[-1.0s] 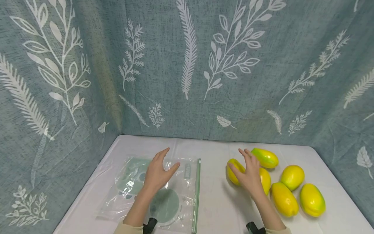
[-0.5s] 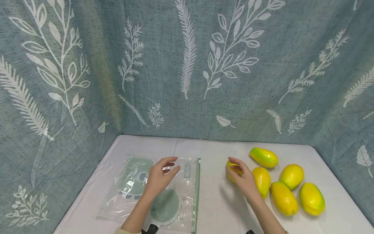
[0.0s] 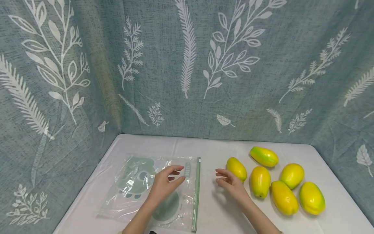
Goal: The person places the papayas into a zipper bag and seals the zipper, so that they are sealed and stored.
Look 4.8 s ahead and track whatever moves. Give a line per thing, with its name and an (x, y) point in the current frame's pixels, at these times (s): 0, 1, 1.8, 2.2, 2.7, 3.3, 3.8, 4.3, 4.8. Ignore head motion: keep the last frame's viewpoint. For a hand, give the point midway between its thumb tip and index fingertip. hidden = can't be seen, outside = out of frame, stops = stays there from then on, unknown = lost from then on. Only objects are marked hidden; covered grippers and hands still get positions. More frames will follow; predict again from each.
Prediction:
clear zipper bag with green print: (153, 191) (153, 191) (152, 190) (152, 189) (151, 190) (150, 189) (153, 183) stops
left hand: (177, 171) (188, 186) (188, 186) (183, 186) (183, 184) (177, 177) (166, 166) stops
right hand: (208, 173) (193, 190) (189, 190) (192, 188) (192, 185) (190, 185) (194, 186) (196, 185) (212, 172)

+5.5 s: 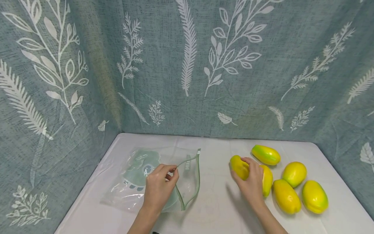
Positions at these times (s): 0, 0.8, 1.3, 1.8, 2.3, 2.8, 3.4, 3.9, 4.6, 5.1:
clear zipper bag with green print: (152, 181) (150, 181) (150, 181) (150, 181) (151, 181) (150, 181) (149, 179) (150, 178) (150, 178) (150, 172)
small yellow papaya: (240, 168) (238, 167) (237, 166) (238, 167) (230, 168) (218, 171) (201, 171) (180, 170) (162, 175) (162, 175)
left hand: (170, 167) (169, 169) (170, 170) (170, 169) (169, 168) (167, 167) (165, 164) (163, 162) (157, 155) (152, 146)
right hand: (228, 164) (229, 165) (228, 165) (229, 165) (222, 166) (212, 169) (197, 167) (185, 165) (204, 169) (246, 171)

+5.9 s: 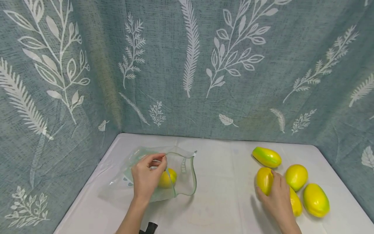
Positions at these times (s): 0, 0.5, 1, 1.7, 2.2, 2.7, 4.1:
yellow papaya with green tip: (265, 181) (261, 180) (261, 179) (254, 178) (242, 177) (227, 175) (181, 178)
left hand: (159, 155) (160, 160) (162, 161) (162, 162) (162, 162) (162, 162) (165, 160)
right hand: (255, 177) (252, 177) (253, 178) (247, 177) (238, 175) (223, 172) (183, 173)

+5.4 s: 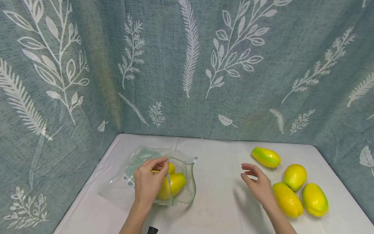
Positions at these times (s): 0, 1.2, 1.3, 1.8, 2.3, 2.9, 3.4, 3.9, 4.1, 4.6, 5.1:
large yellow papaya: (288, 200) (287, 199) (287, 199) (287, 199) (286, 198) (266, 192) (246, 185) (228, 181) (222, 180) (207, 181) (185, 176)
right hand: (233, 166) (279, 189) (279, 191) (276, 197) (275, 196) (256, 188) (238, 181) (220, 177) (214, 176) (200, 177) (183, 173)

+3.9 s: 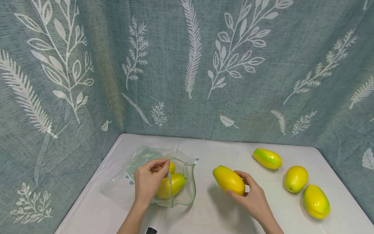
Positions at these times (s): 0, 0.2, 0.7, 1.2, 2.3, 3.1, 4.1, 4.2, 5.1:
large yellow papaya: (229, 181) (223, 180) (209, 180) (187, 175) (173, 178) stops
right hand: (222, 177) (216, 176) (202, 177) (184, 172) (212, 172) (249, 160) (261, 156) (261, 157) (258, 159)

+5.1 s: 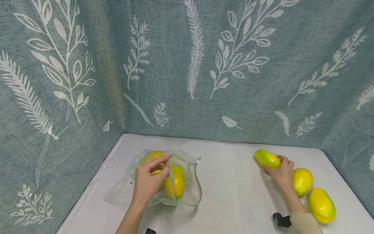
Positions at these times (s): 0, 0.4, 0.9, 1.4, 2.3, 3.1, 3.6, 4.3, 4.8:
yellow papaya with green streak: (268, 159) (261, 160) (250, 162) (237, 164) (212, 172) (180, 177) (175, 171) (181, 183) (181, 183)
left hand: (163, 160) (164, 160) (164, 160) (164, 160) (162, 158) (162, 150) (165, 152) (166, 159) (165, 159)
right hand: (261, 160) (255, 161) (245, 161) (233, 163) (208, 169) (184, 173) (176, 178) (219, 175) (252, 180)

